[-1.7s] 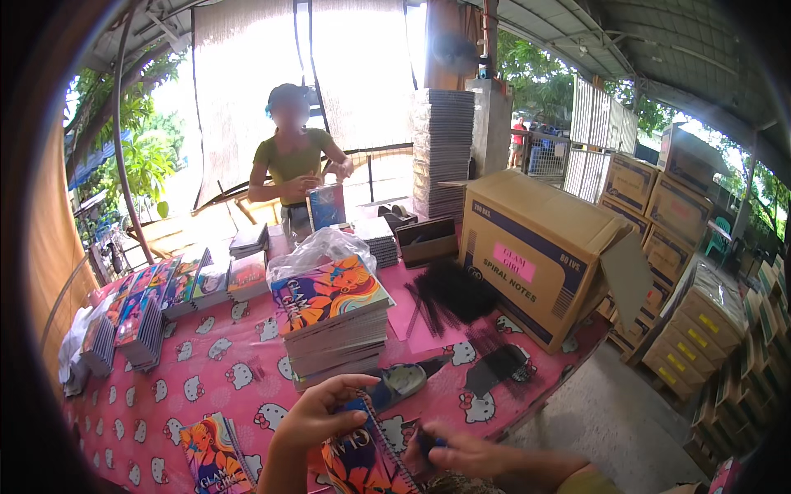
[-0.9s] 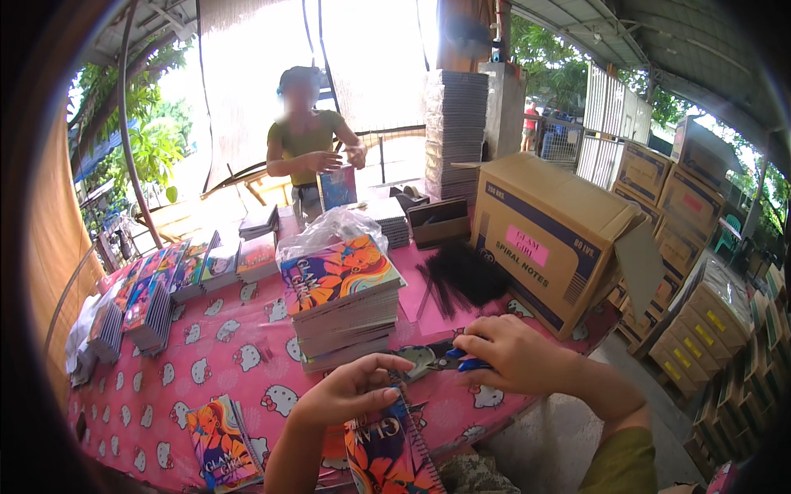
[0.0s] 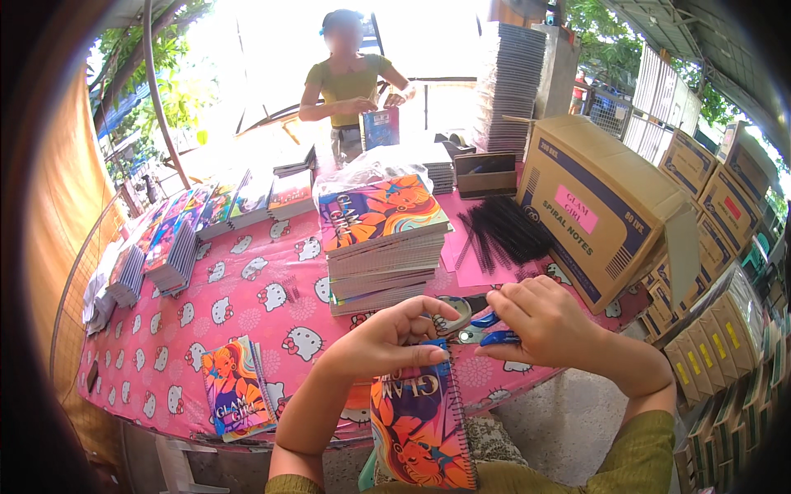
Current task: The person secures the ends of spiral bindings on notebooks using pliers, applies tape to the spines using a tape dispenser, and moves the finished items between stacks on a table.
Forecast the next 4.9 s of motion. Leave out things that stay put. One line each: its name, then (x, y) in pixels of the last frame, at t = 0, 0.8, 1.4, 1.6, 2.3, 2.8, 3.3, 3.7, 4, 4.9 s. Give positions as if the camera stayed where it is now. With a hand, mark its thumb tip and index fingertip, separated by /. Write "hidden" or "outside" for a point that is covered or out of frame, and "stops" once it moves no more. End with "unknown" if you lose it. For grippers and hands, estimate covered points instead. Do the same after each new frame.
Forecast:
blue-handled pliers: (482, 331) (475, 333) (489, 329) (485, 329) (480, 336) (482, 351) (476, 354) stops
Glam Girl notebook: (420, 420) (418, 419) (420, 424) (419, 420) (295, 400) (231, 415) stops
left hand: (446, 355)/(455, 317) (446, 353)/(447, 319) (448, 349)/(441, 316) (447, 352)/(439, 316) (277, 330)/(263, 306) (238, 306)/(232, 301) (347, 179)/(344, 169) (308, 195)/(301, 192) (308, 288)/(296, 274) (348, 139)/(342, 151)
right hand: (482, 351)/(498, 306) (481, 352)/(505, 313) (498, 350)/(505, 310) (494, 348)/(497, 310) (474, 354)/(478, 317) (478, 363)/(488, 338) stops

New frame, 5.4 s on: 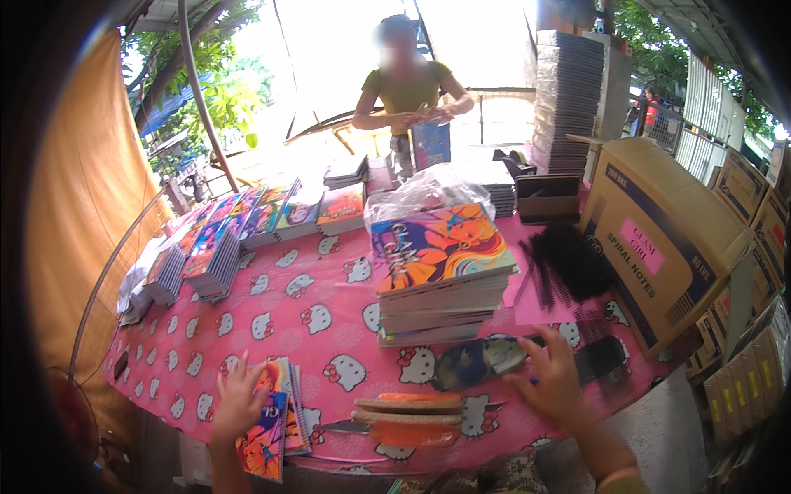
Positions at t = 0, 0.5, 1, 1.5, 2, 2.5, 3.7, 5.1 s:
camouflage slipper: (480, 362) (480, 362) (480, 362) (480, 362) (480, 362) (480, 362) (480, 362) (508, 389)
Glam Girl notebook: (262, 438) (267, 415) stops
Glam Girl notebook: (440, 247) (442, 249) (401, 399) (415, 404) (419, 412) (401, 408) (402, 409) (395, 406)
black spiral coil: hidden hidden hidden hidden hidden hidden (499, 396) (459, 412)
left hand: (272, 390)/(263, 365) (309, 392)/(282, 373) (359, 409)/(350, 388) (347, 407)/(303, 376) (411, 411)/(382, 379) (462, 409)/(450, 403) (461, 406)/(448, 405) (454, 419)/(431, 410)
right hand: (508, 378)/(522, 343) (414, 293)/(401, 277) (478, 398)/(478, 388) (441, 437)/(459, 395) (575, 331)/(585, 328) (507, 373)/(506, 359) (469, 401)/(467, 394) (495, 378)/(491, 362)

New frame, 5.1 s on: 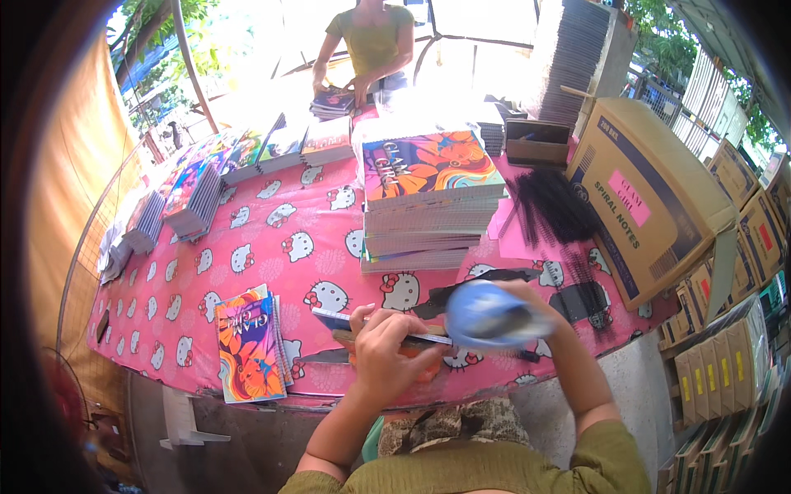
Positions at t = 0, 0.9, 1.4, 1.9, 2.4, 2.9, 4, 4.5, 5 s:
blue-handled pliers: (525, 328) (525, 328) (525, 328) (525, 328) (518, 338) (446, 416) (477, 316) (477, 325) (472, 329)
camouflage slipper: (497, 317) (483, 289) (410, 281) (421, 293) (441, 293) stops
Glam Girl notebook: (381, 330) (406, 332) (403, 329) (408, 327) (365, 330) (381, 327) (421, 412) (419, 411) (413, 409)
black spiral coil: (447, 338) (453, 331) (429, 330) (411, 319) (414, 340) (432, 333) (458, 404) (459, 402) (450, 400)
left hand: (442, 347)/(419, 335) (396, 334)/(369, 315) (357, 320)/(329, 297) (349, 319)/(342, 307) (401, 384)/(401, 371) (409, 385)/(409, 379) (444, 360)/(454, 305) (444, 356)/(434, 317) (440, 355)/(421, 314)
right hand: (481, 307)/(478, 291) (444, 308)/(433, 278) (413, 311)/(391, 282) (459, 309)/(456, 287) (509, 352)/(516, 328) (455, 404)/(437, 409) (476, 338)/(470, 300) (482, 348)/(500, 295) (477, 350)/(487, 313)

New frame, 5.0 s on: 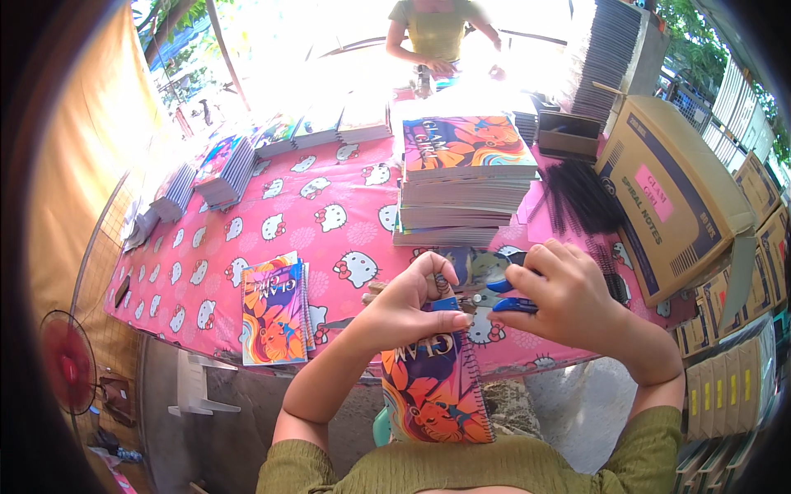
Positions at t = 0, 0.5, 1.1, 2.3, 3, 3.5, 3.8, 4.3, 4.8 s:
blue-handled pliers: (502, 298) (568, 277) (541, 314) (565, 305) stops
Glam Girl notebook: (436, 377) (272, 293) (268, 311) stops
Glam Girl notebook: (467, 143) (467, 143) (467, 143) (425, 246) (430, 301) (430, 295) (431, 294) (430, 310) (434, 303)
black spiral coil: hidden hidden hidden hidden hidden hidden (535, 306) (519, 326) (518, 315)
left hand: (469, 321)/(454, 281) (194, 270)/(187, 274) (282, 208)/(287, 209) (374, 253)/(372, 234) (408, 316)/(369, 275) (485, 309)/(485, 265) (489, 311)/(486, 299) (480, 340)/(481, 324) (488, 320)/(481, 303)
right hand: (504, 320)/(517, 284) (551, 287)/(566, 268) (529, 323)/(552, 300) (478, 264)/(504, 252) (470, 336)/(481, 311) (553, 286)/(554, 270) (528, 312)/(527, 288) (514, 334)/(507, 322) (505, 320)/(512, 308)

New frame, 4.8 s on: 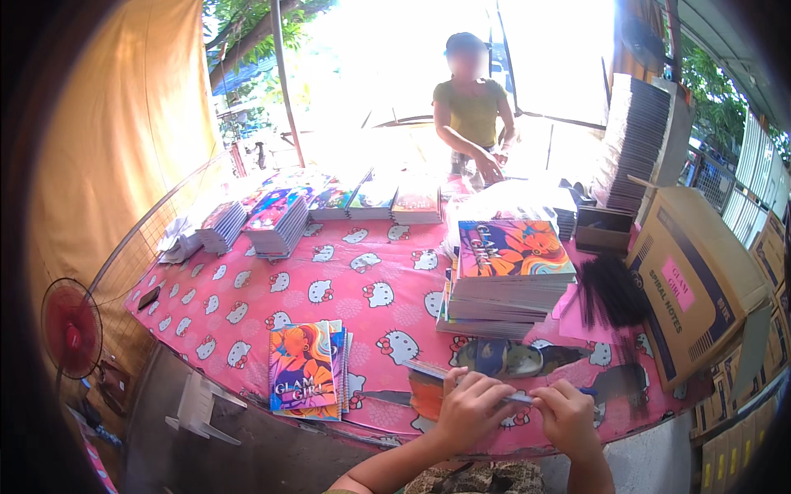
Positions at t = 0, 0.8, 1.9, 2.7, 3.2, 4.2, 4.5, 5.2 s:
blue-handled pliers: (590, 391) (590, 391) (590, 391) (590, 391) (590, 391) (490, 450) (525, 426) (544, 399)
camouflage slipper: (498, 359) (491, 350) (534, 362) (462, 333) (502, 355) (527, 362) stops
Glam Girl notebook: (470, 385) (475, 384) (474, 388) (472, 379) (476, 381) (451, 375) (461, 384) (474, 450)
black spiral coil: (544, 400) (556, 409) (512, 395) (492, 373) (481, 375) (494, 389) (511, 397) (508, 451)
left hand: (516, 403)/(512, 389) (510, 404)/(504, 378) (463, 385)/(451, 368) (430, 364)/(414, 341) (424, 355)/(415, 345) (464, 428)/(464, 425) (486, 448)/(481, 444) (506, 394)/(523, 354)
right hand: (531, 404)/(539, 394) (519, 375)/(525, 362) (540, 331)/(532, 327) (477, 357)/(468, 329) (529, 383)/(533, 355) (498, 448)/(482, 456) (528, 425)/(514, 415) (533, 413)/(540, 380)

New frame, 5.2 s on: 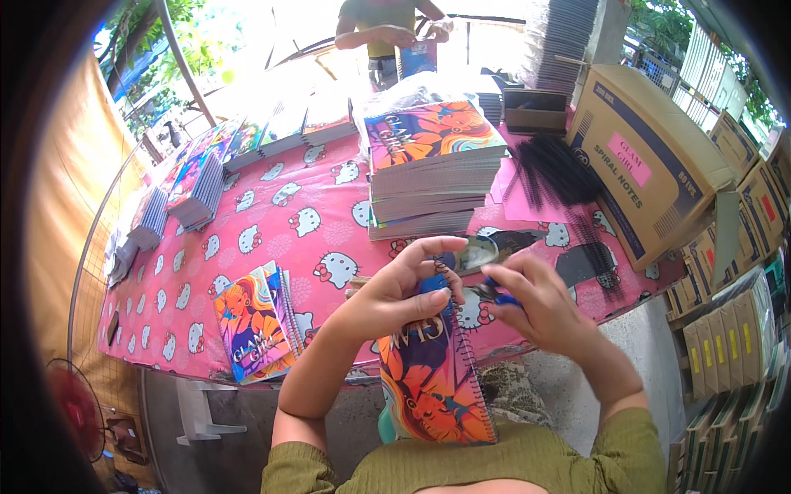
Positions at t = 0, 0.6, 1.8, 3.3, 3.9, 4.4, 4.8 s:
blue-handled pliers: (497, 293) (471, 271) (477, 265) (539, 258) (518, 289) (525, 287) hidden
Glam Girl notebook: (433, 370) (426, 374) (426, 372) (246, 334) (234, 317) stops
black spiral coil: (473, 364) (469, 367) (472, 362) (287, 322) hidden hidden hidden
left hand: (450, 295)/(462, 244) (444, 294)/(454, 249) (451, 291)/(441, 255) (248, 260)/(237, 238) (385, 84)/(386, 84) (353, 109)/(351, 106) (293, 236)/(307, 217)
right hand: (492, 312)/(490, 271) (482, 301)/(473, 249) (496, 282)/(504, 248) (529, 272)/(542, 248) (510, 304)/(525, 278) (450, 219)/(444, 178) (397, 180)/(389, 171)

